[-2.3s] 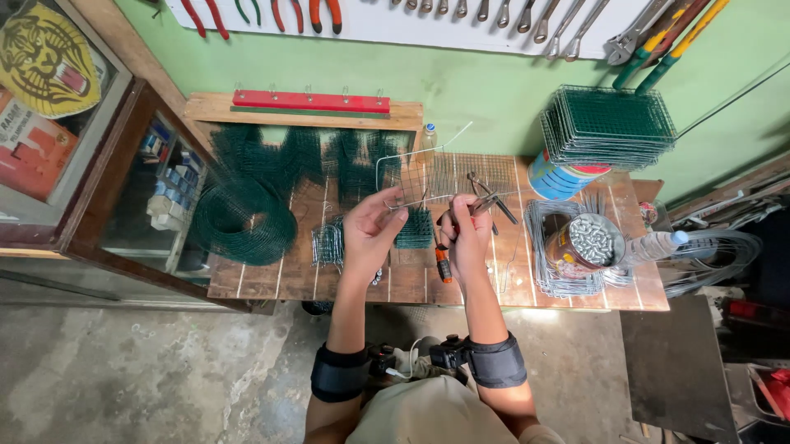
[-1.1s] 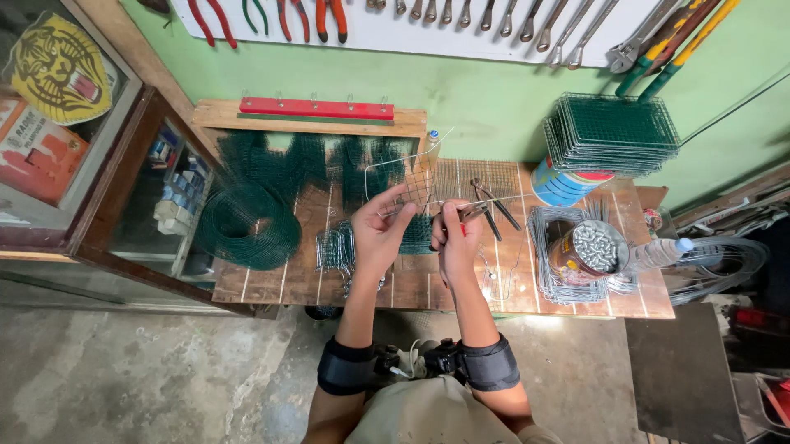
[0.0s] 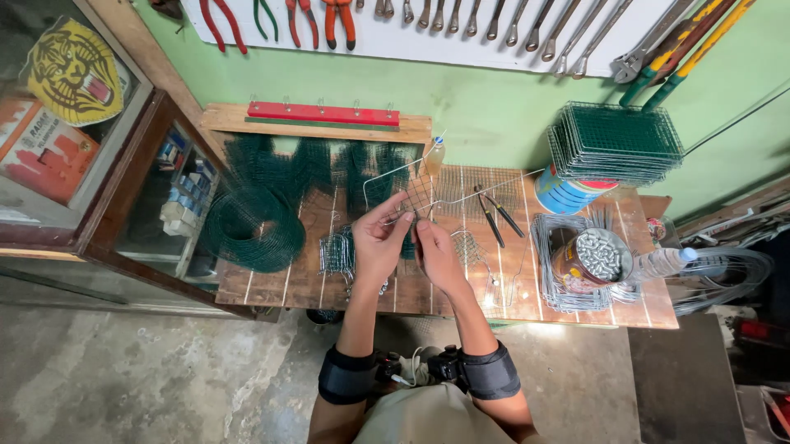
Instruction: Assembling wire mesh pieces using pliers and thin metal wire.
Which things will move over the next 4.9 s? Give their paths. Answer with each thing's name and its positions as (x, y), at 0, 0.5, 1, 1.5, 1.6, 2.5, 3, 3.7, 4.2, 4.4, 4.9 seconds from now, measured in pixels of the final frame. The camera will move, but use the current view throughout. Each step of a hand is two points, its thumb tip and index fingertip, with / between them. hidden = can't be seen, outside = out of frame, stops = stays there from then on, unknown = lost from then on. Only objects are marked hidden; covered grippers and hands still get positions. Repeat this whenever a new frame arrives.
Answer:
bent wire frame with small mesh panel: (407, 195) (406, 202) (415, 197) (409, 198) (408, 198) (389, 189) (416, 210) (417, 210) (413, 206) (412, 204) (407, 203)
red-handled pliers: (417, 234) (419, 230) (443, 221) (437, 230) (436, 231) (426, 236) (439, 230) (440, 234) (439, 236) (437, 235) (447, 235)
left hand: (410, 217)/(404, 193) (408, 219)/(408, 205) (416, 230)/(413, 204) (413, 230)/(408, 203) (412, 229)/(407, 203) (397, 220)/(387, 195) (406, 234)/(411, 213) (412, 236)/(415, 213) (414, 240)/(416, 214) (414, 236)/(414, 212) (414, 237)/(405, 207)
right hand: (422, 222)/(415, 243) (421, 223)/(413, 242) (426, 229)/(431, 211) (421, 233)/(429, 229) (422, 232)/(429, 232) (412, 236)/(421, 231) (418, 247)/(431, 225) (420, 244)/(438, 232) (421, 242)/(431, 232) (421, 240)/(427, 229) (434, 235)/(435, 223)

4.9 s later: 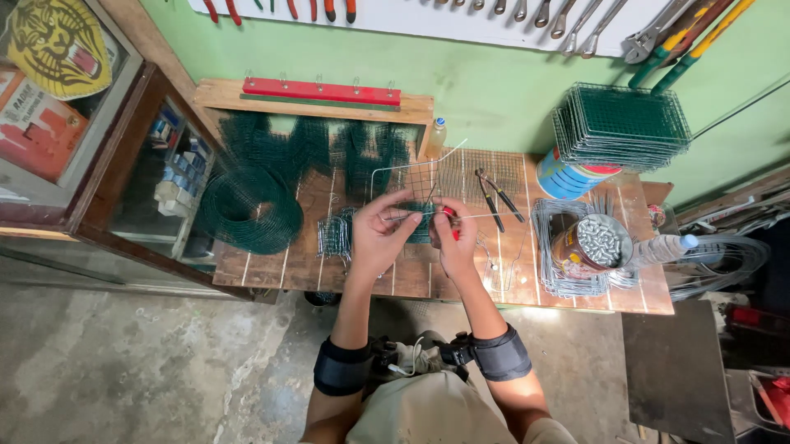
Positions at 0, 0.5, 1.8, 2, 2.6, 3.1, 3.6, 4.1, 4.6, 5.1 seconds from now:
bent wire frame with small mesh panel: (410, 185) (440, 185) (433, 174) (432, 172) (428, 179) (422, 181) (434, 171) (471, 163) (491, 171) (491, 169)
red-handled pliers: (449, 218) (481, 203) (472, 210) (469, 212) (463, 224) (449, 230) (447, 217) (467, 216) (489, 218) (492, 215)
left hand: (417, 219)/(408, 189) (415, 221)/(404, 185) (423, 213)/(420, 184) (417, 210)/(413, 183) (409, 212)/(382, 168) (402, 211)/(403, 188) (428, 204)/(420, 181) (460, 196)/(453, 174) (484, 201)/(477, 176) (484, 199)/(480, 175)
right hand: (436, 218)/(437, 206) (464, 184)/(460, 191) (457, 199)/(460, 206) (452, 201)/(454, 209) (445, 209)/(448, 217) (429, 226)/(442, 236) (446, 214)/(443, 228) (475, 202)/(465, 219) (498, 207)/(481, 225) (500, 204)/(486, 221)

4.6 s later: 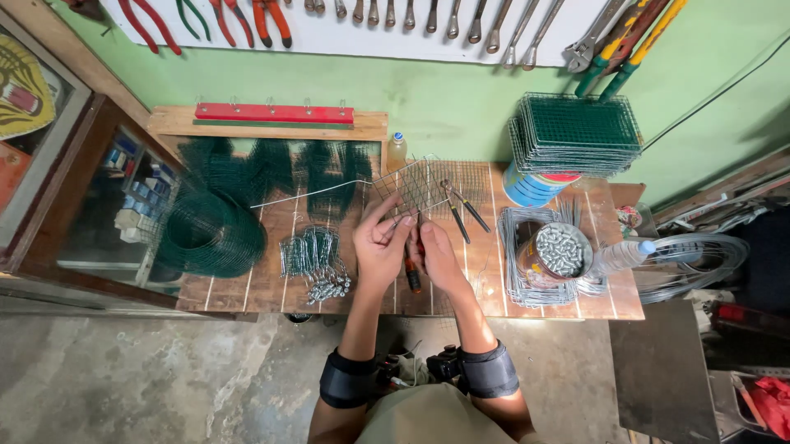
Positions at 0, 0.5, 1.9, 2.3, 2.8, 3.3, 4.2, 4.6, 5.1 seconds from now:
bent wire frame with small mesh panel: (415, 189) (415, 187) (430, 221) (431, 220) (428, 203) (428, 201) (432, 225) (428, 219) (434, 209)
red-handled pliers: (420, 236) (423, 232) (460, 243) (458, 247) (439, 246) (448, 245) (456, 239) (455, 241) (449, 248)
left hand: (407, 220)/(399, 195) (407, 218)/(402, 195) (426, 254)/(424, 218) (429, 251)/(429, 220) (422, 241)/(422, 223) (417, 237)/(418, 219) (421, 255)/(427, 234) (418, 249)/(419, 226) (420, 244)/(421, 227)
right hand: (427, 224)/(414, 242) (428, 221)/(419, 238) (446, 251)/(451, 234) (443, 251)/(447, 243) (437, 239)/(432, 242) (433, 240)/(436, 239) (437, 259)/(450, 232) (432, 254)/(447, 238) (433, 246)/(439, 244)

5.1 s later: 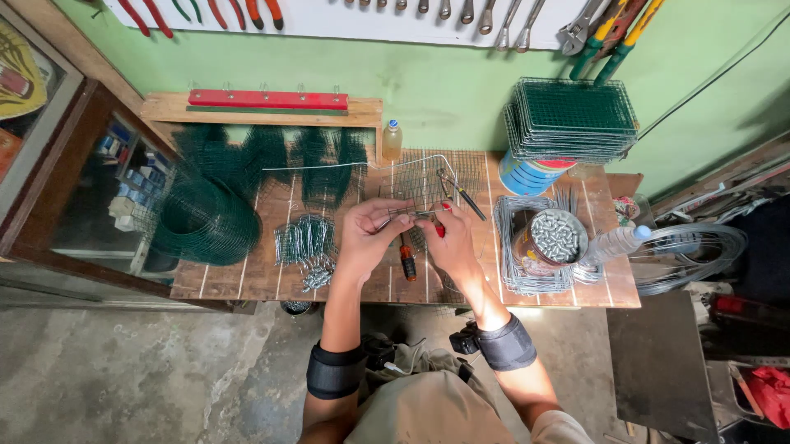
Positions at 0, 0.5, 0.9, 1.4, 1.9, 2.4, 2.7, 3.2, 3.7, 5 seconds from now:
red-handled pliers: (436, 224) (438, 229) (460, 218) (456, 224) (437, 233) (436, 232) (437, 235) (437, 235) (438, 237) (446, 235)
left hand: (406, 219)/(406, 203) (401, 214)/(400, 197) (413, 225)/(416, 198) (407, 230)/(406, 193) (410, 234)/(403, 196) (409, 239)/(409, 213) (407, 243)/(407, 231) (410, 240)/(410, 222) (409, 242)/(410, 239) (402, 230)/(405, 202)
right hand: (420, 223)/(426, 221) (418, 222)/(431, 224) (443, 204)/(441, 211) (438, 213)/(435, 220) (421, 236)/(425, 224) (418, 238)/(427, 233) (420, 241)/(426, 232) (421, 241)/(431, 237) (422, 241)/(426, 238) (431, 234)/(439, 233)

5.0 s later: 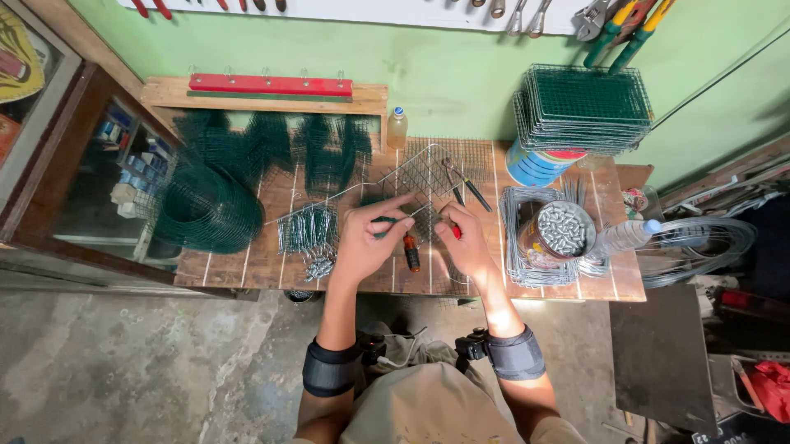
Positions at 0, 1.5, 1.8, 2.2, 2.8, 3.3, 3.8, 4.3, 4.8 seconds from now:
bent wire frame with small mesh panel: (421, 178) (413, 184) (414, 188) (417, 193) (399, 169) (394, 151) (372, 136) (366, 147) (361, 148)
red-handled pliers: (452, 227) (430, 225) (430, 227) (430, 226) (434, 219) (439, 176) (414, 168) (399, 183) (398, 189)
left hand: (407, 223)/(410, 194) (397, 223)/(399, 198) (398, 223)/(402, 200) (397, 218)/(406, 198) (385, 206)/(385, 181) (355, 179)/(358, 156) (340, 175)/(340, 146) (330, 181)/(330, 167) (329, 175)/(317, 164)
right hand: (436, 226)/(445, 225) (413, 227)/(427, 226) (415, 227)/(426, 225) (415, 224)/(421, 224) (412, 218)/(423, 215) (417, 169)/(423, 181) (393, 154)/(393, 163) (380, 169)/(383, 176) (378, 172)/(381, 181)

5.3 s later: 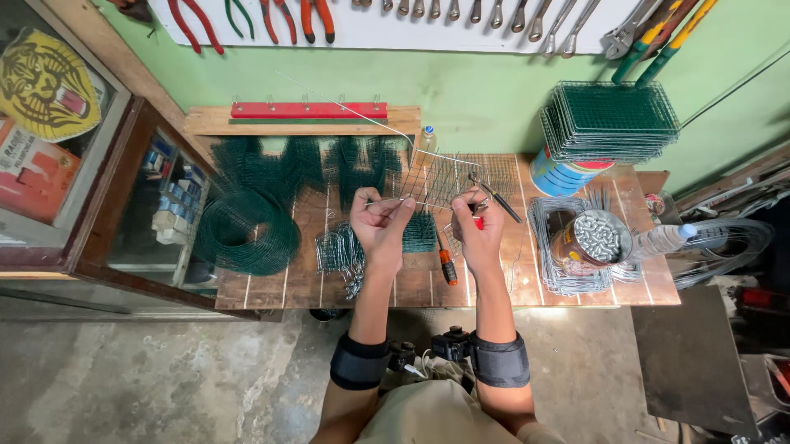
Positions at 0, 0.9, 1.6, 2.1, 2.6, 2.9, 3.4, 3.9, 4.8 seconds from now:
bent wire frame with small mesh panel: (438, 180) (436, 180) (421, 182) (422, 183) (431, 179) (424, 182) (423, 185) (424, 184) (429, 182)
red-handled pliers: (478, 218) (472, 211) (456, 218) (453, 221) (463, 216) (456, 217) (450, 223) (450, 223) (457, 217)
left hand: (409, 202)/(381, 199) (408, 218)/(396, 204) (398, 206)/(383, 197) (396, 203)/(378, 193) (417, 214)/(418, 205) (414, 215)/(415, 207) (411, 210)/(412, 210) (411, 208)/(413, 210) (419, 220)/(419, 211)
right hand: (457, 202)/(459, 209) (452, 197)/(457, 210) (436, 203)/(435, 212) (433, 204)/(433, 214) (443, 201)/(446, 212) (436, 201)/(440, 218) (431, 210)/(432, 214) (431, 210)/(431, 213) (437, 205)/(437, 212)

